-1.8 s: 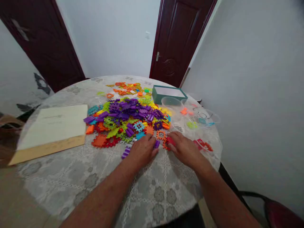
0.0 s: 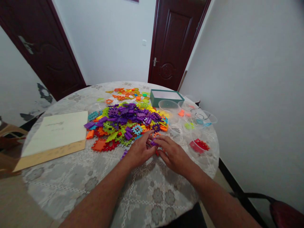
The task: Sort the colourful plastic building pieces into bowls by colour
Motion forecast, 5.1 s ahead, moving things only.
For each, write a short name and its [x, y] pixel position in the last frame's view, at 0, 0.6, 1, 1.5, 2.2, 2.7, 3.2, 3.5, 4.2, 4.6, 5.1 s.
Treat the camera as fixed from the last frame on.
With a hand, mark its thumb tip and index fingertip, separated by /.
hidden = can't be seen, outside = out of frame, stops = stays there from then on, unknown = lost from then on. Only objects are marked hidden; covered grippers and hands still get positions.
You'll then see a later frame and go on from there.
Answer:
purple ridged piece: [153, 143] [166, 93] [164, 98] stops
orange open-frame pieces: [158, 144] [158, 144] [158, 144] [152, 142] [150, 132] [172, 130] [205, 136] [197, 140] stops
left hand: [156, 146]/[155, 132] [158, 159]/[161, 147] [156, 155]/[157, 152] [147, 149]/[153, 140] [148, 138]/[147, 127] [137, 129]/[138, 126] [128, 126]/[130, 124] [128, 126]/[129, 124] [134, 129]/[136, 127] stops
right hand: [160, 151]/[151, 143] [169, 96]/[167, 91] [166, 117]/[160, 115] [159, 140]/[157, 136] [153, 135]/[149, 130] [174, 132]/[172, 128] [205, 137]/[206, 135] [198, 140]/[196, 136] [171, 142]/[169, 133] [179, 128]/[177, 123] [161, 140]/[158, 135]

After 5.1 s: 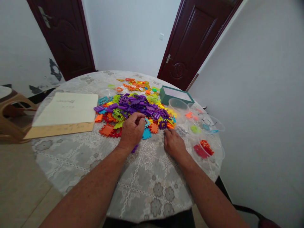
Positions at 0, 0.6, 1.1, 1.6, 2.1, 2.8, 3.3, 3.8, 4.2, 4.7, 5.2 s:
grey toothed piece: [165, 136] [163, 133] [185, 125] [183, 130] stops
solid orange square piece: [154, 128] [154, 128] [154, 128] [154, 128] [155, 127] [143, 118] [143, 118] [146, 121] [147, 121] [149, 122] [152, 123]
left hand: [143, 120]/[145, 119] [143, 120]/[145, 119] [138, 117]/[140, 115] [139, 118]/[141, 116] [142, 118]/[143, 118] [144, 119]/[143, 124] [144, 119]/[143, 122] [145, 123]/[146, 118] [145, 124]/[146, 117] [147, 127]/[148, 119] [151, 125]/[150, 123]
right hand: [166, 137]/[164, 132] [163, 136]/[164, 130] [182, 129]/[188, 121] [165, 136]/[161, 128] [152, 131]/[154, 121] [154, 124]/[160, 115] [157, 134]/[152, 127] [161, 139]/[161, 132] [163, 135]/[161, 132] [166, 132]/[162, 128] [168, 131]/[166, 124]

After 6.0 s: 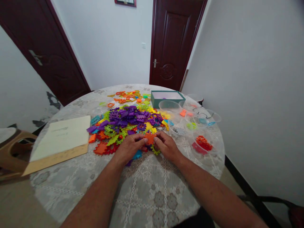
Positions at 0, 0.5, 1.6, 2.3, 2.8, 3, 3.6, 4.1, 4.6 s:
solid orange square piece: [150, 139] [155, 137] [154, 134] [190, 103] [189, 115] stops
purple triangle piece: hidden hidden hidden [143, 130] [147, 132] [149, 133] [166, 94] hidden hidden
left hand: [150, 140]/[151, 140] [145, 136]/[143, 133] [142, 134]/[140, 128] [142, 134]/[141, 129] [146, 136]/[146, 130] [146, 138]/[147, 133] [144, 138]/[146, 137] [146, 140]/[147, 139] [149, 141]/[149, 136]
right hand: [155, 139]/[153, 139] [159, 135]/[159, 137] [159, 136]/[157, 128] [195, 102]/[192, 101] [159, 127]/[156, 127] [153, 139]/[154, 140] [172, 96]/[172, 91] [158, 148]/[158, 141] [157, 146]/[153, 140]

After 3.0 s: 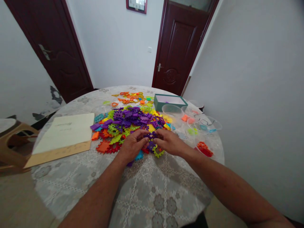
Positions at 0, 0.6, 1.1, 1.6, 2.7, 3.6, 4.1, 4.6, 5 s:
purple triangle piece: [152, 135] [170, 99] hidden hidden hidden hidden hidden hidden hidden
lime green square frame: [158, 151] [158, 151] [158, 151] [155, 149] [192, 120] [193, 131] stops
orange ridged piece: [162, 146] [162, 146] [161, 145] [159, 144] [150, 139] [155, 142] [180, 122] [193, 118] [193, 118]
left hand: [149, 139]/[150, 135] [147, 139]/[148, 139] [148, 142]/[149, 141] [151, 143]/[151, 137] [151, 140]/[149, 137] [154, 142]/[153, 138] [153, 141]/[153, 138] [137, 130]/[138, 132] [138, 133]/[139, 132]
right hand: [156, 141]/[156, 142] [176, 101]/[176, 95] [160, 150]/[159, 144] [159, 148]/[155, 142] [195, 121]/[192, 117] [166, 145]/[159, 132] [182, 125]/[178, 120] [189, 111]/[188, 108] [158, 140]/[154, 131]

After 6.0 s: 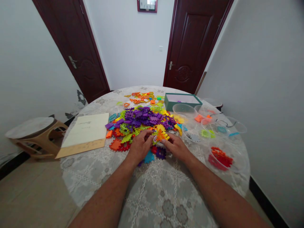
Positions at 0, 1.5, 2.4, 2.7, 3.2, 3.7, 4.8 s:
yellow ridged piece: [162, 134] [163, 138] [170, 128] [179, 119] [182, 117] stops
orange triangle piece: [160, 136] [159, 140] [153, 139] [153, 140] [152, 141] [151, 138] [159, 135]
right hand: [162, 140]/[162, 142] [162, 141]/[161, 144] [173, 132]/[172, 130] [183, 122]/[182, 122] unknown

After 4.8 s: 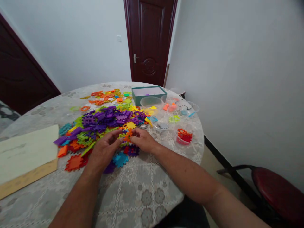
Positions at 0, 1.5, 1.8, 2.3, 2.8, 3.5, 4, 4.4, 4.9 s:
orange triangle piece: [128, 135] [131, 133] [136, 138] [171, 102] hidden hidden hidden hidden hidden
lime green window piece: [122, 136] [121, 137] [120, 138] [123, 138] [128, 139] [171, 110] [176, 122] stops
dark purple square frame: [133, 151] [133, 151] [133, 151] [133, 151] [133, 151] [133, 151] [133, 151] [133, 153] [139, 141]
left hand: [125, 138]/[123, 131] [122, 139]/[120, 130] [121, 139]/[120, 133] [125, 140]/[125, 137] [125, 143]/[129, 140] [111, 138]/[116, 134] [96, 136]/[98, 131] [90, 136]/[91, 132] [95, 137]/[98, 133]
right hand: [131, 140]/[129, 137] [132, 133]/[133, 124] [141, 133]/[139, 131] [173, 102]/[173, 100] [156, 120]/[154, 120] [177, 109]/[176, 104] [179, 108]/[178, 105] [136, 160]/[130, 150] [139, 145]/[141, 146]

